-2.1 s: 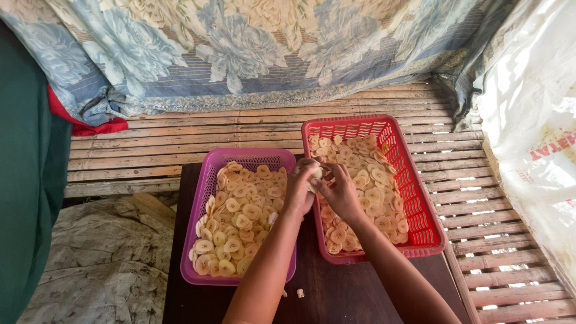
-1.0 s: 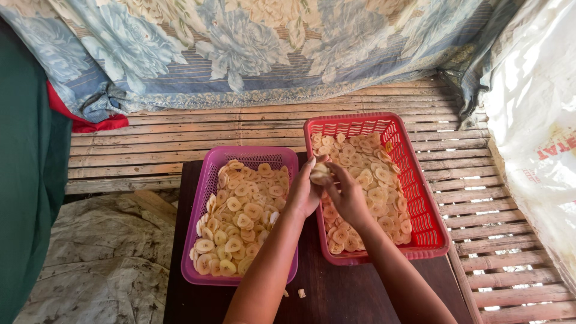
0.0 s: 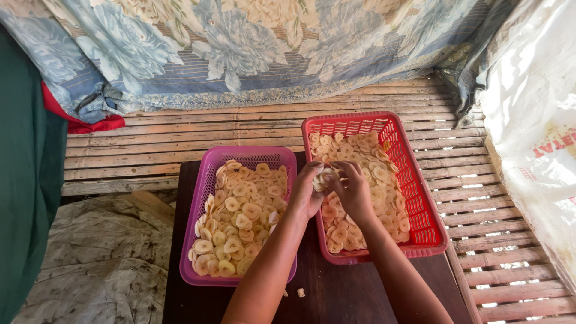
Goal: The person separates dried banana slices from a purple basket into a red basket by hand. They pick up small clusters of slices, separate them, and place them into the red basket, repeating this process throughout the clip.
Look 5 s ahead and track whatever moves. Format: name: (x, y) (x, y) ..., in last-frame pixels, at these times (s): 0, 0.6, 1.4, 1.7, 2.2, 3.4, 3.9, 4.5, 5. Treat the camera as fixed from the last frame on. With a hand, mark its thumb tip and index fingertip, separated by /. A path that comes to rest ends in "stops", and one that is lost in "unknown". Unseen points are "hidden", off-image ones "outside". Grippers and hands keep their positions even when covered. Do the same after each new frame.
thin banana slice: hidden hidden (335, 171) (381, 173) hidden hidden hidden hidden hidden
left hand: (319, 165)/(321, 163) (322, 165)/(323, 159) (323, 166)/(323, 160) (321, 164)/(323, 161) (323, 165)/(325, 162) (325, 167)/(326, 164) (330, 171)/(329, 166) (324, 166)/(325, 164) (330, 172)/(329, 167)
right hand: (329, 177)/(334, 163) (326, 184)/(330, 163) (341, 173)/(334, 168) (388, 171)/(389, 165) (386, 195)/(388, 187) (358, 189)/(355, 191) (338, 189)/(343, 179) (360, 216)/(358, 215) (336, 183)/(339, 179)

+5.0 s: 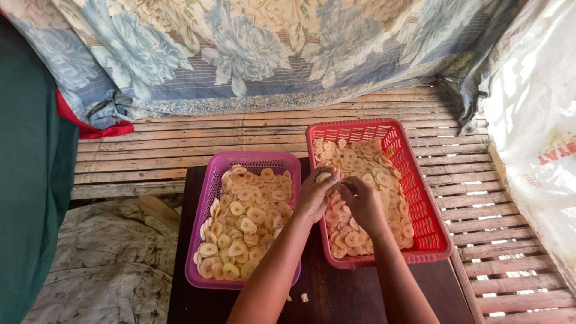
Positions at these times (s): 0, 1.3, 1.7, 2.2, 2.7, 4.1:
thin banana slice: hidden (339, 182) (339, 181) (340, 182) (353, 184) hidden
right hand: (340, 186)/(342, 182) (345, 183)/(341, 185) (348, 184)/(341, 184) (348, 182)/(344, 182) (356, 182)/(358, 179) (356, 206)/(363, 199)

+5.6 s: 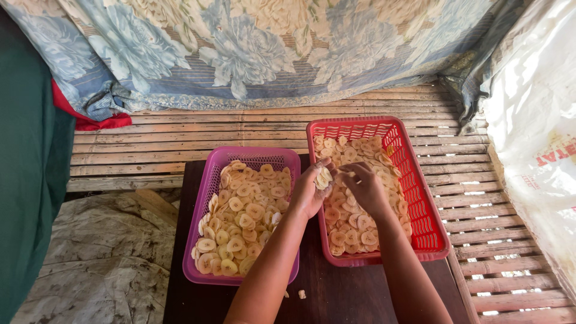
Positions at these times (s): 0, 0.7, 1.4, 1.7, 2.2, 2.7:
thin banana slice: hidden (330, 173) (337, 176) (354, 167) hidden hidden
left hand: (317, 168)/(329, 159) (319, 164)/(330, 164) (329, 169)/(339, 166) (323, 164)/(330, 162) (326, 166)/(332, 165) (331, 168)/(339, 168)
right hand: (342, 177)/(341, 168) (339, 179)/(337, 170) (346, 173)/(341, 175) (364, 163)/(361, 163) (342, 175)/(340, 168) (347, 171)/(342, 172)

